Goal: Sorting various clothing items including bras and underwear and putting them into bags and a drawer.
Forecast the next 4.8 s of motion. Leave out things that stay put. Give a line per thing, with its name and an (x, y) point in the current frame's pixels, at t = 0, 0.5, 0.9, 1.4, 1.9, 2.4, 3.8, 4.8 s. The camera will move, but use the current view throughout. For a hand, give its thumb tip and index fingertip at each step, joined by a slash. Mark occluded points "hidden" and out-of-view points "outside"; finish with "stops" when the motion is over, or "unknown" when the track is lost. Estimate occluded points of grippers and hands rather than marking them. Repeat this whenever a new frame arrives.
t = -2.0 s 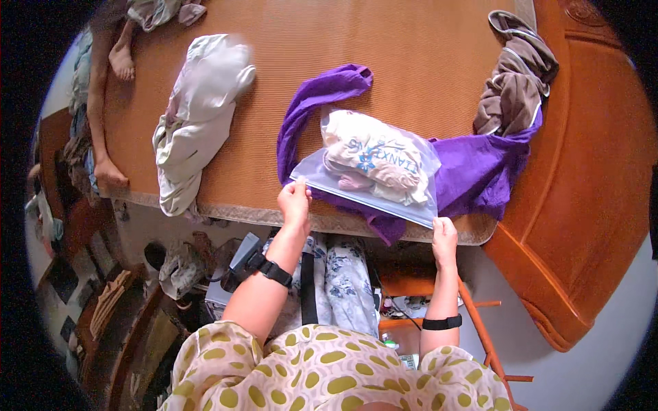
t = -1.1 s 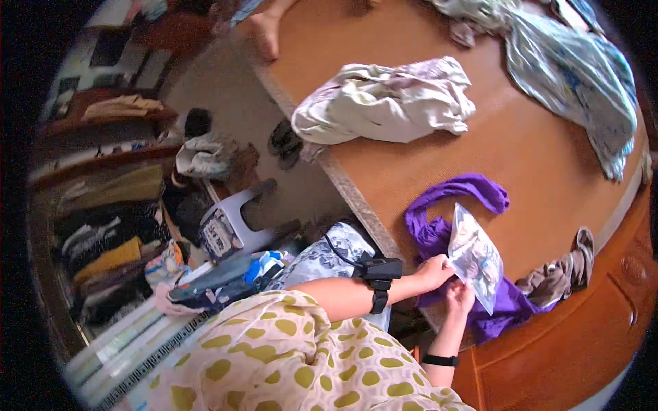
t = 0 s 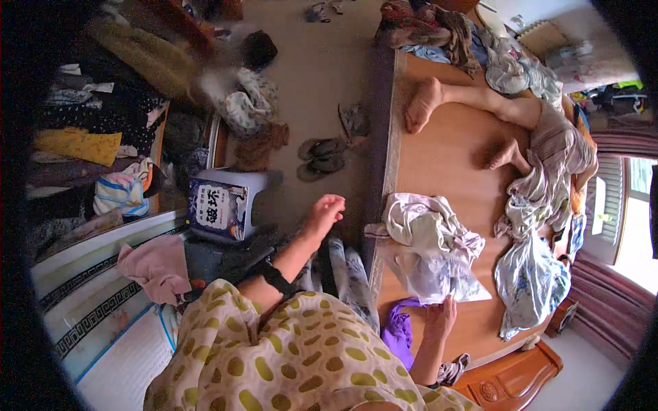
clear zip bag of clothes: (437, 277) (437, 199) (423, 148) (355, 99) (296, 49) (288, 51) (229, 56) (270, 108)
left hand: (341, 201)/(343, 202) (291, 165)/(292, 169) (286, 150)/(288, 153) (254, 126)/(260, 130) (234, 124)/(239, 129) (252, 106)/(251, 109) (262, 116)/(261, 118) (222, 117)/(214, 117)
right hand: (447, 297)/(444, 295) (459, 209)/(453, 211) (445, 153)/(437, 156) (376, 95)/(374, 101) (309, 39)/(308, 47) (297, 49)/(300, 54) (237, 59)/(236, 62) (288, 107)/(294, 102)

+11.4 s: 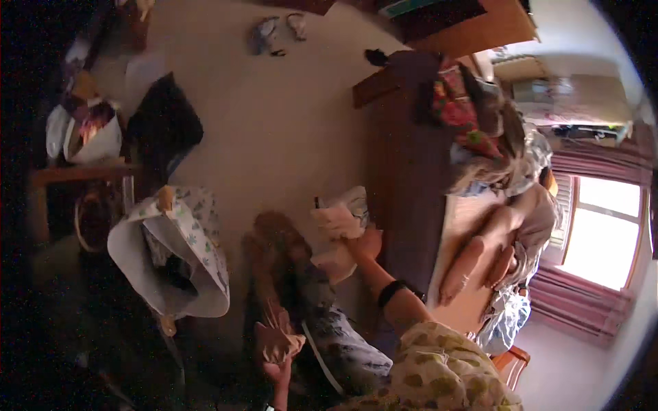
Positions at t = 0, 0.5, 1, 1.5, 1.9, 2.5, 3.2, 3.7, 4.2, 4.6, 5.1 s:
bundle of pale peach bras: (339, 231) (365, 250) (437, 172) (459, 98) (445, 20) outside outside outside outside outside outside
tan stretchy undergarment: (278, 337) (299, 352) (284, 221) (308, 44) outside outside outside (296, 8) outside outside hidden
left hand: (259, 356)/(265, 343) (311, 350)/(285, 328) (320, 240)/(262, 206) (324, 57)/(264, 39) outside outside outside (298, 13)/(266, 4) outside outside outside
right hand: (343, 237)/(370, 223) (367, 254)/(371, 235) (445, 176)/(435, 161) (459, 108)/(448, 107) (446, 34)/(444, 42) outside outside outside outside outside outside

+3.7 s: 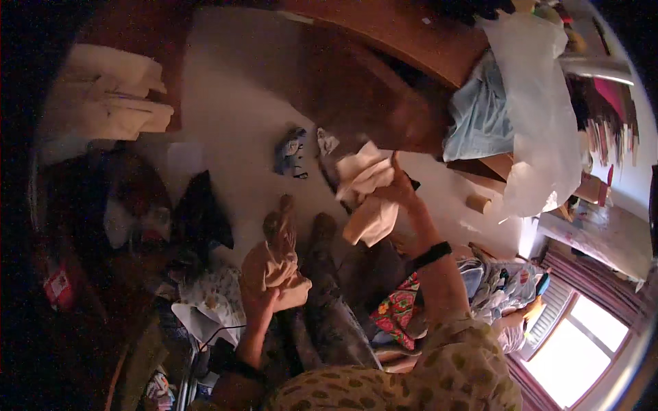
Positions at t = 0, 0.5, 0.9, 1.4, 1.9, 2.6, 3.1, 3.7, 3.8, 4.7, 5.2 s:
bundle of pale peach bras: (367, 192) (366, 206) (374, 232) (378, 202) hidden hidden (343, 52) (343, 52) (343, 52) hidden hidden
tan stretchy undergarment: (278, 269) (321, 144) (333, 232) (272, 237) (213, 180) (226, 171) (261, 226) (219, 267) (232, 271) (317, 237) (342, 224)
wooden cabinet door: (370, 98) (365, 105) (351, 115) (298, 138) (298, 138) (298, 138) (298, 138) (289, 155) (291, 148) (292, 163) (292, 163)
left hand: (275, 288)/(256, 263) (364, 179)/(411, 117) (362, 196)/(388, 143) (270, 215)/(303, 179) (277, 219)/(305, 183) (270, 218)/(306, 178) (249, 243)/(240, 171) (208, 283)/(197, 262) (225, 279)/(215, 261) (234, 264)/(239, 265) (280, 266)/(280, 266)
right hand: (370, 192)/(390, 154) (346, 210)/(356, 176) (372, 240)/(383, 205) (391, 200)/(399, 185) (371, 28)/(379, 34) (347, 43)/(356, 39) (351, 130)/(351, 127) (284, 228)/(278, 224) (272, 237)/(275, 237) (364, 219)/(360, 217) (371, 220)/(357, 213)

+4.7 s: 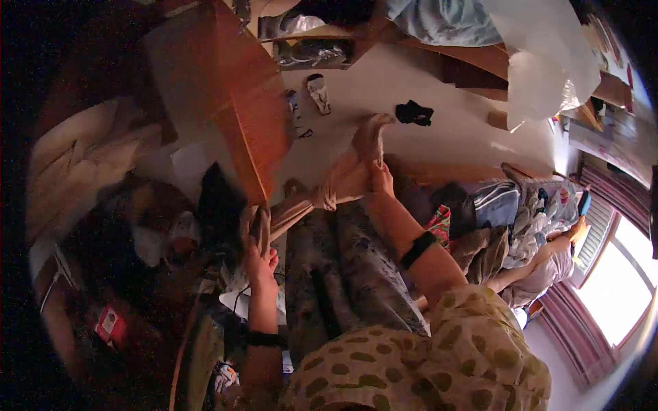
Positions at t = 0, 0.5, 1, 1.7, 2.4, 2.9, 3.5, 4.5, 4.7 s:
tan stretchy undergarment: (329, 190) (352, 170) (341, 211) (339, 222) (322, 243) (303, 261) (312, 256) (307, 240) (310, 242)
left hand: (252, 239)/(260, 239) (296, 229)/(299, 229) (322, 248)/(308, 229) (324, 265)/(320, 262) (312, 278)/(310, 274) (237, 275)/(235, 278) (329, 279)/(324, 265) (315, 230)/(295, 217) (326, 236)/(309, 221)
right hand: (375, 159)/(371, 158) (380, 158)/(365, 155) (386, 198)/(365, 193) (374, 216)/(366, 209) (351, 235)/(343, 220) (375, 249)/(377, 240) (326, 319)/(318, 306) (352, 262)/(346, 237) (355, 283)/(345, 264)

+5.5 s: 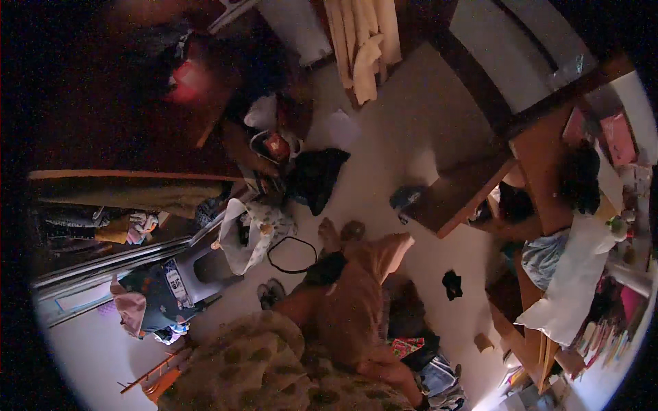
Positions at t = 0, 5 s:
tan stretchy undergarment: (360, 293) (465, 260)
light blue cloth: (545, 259) (556, 246)
right hand: (370, 347)/(369, 335) (565, 253)/(562, 248)

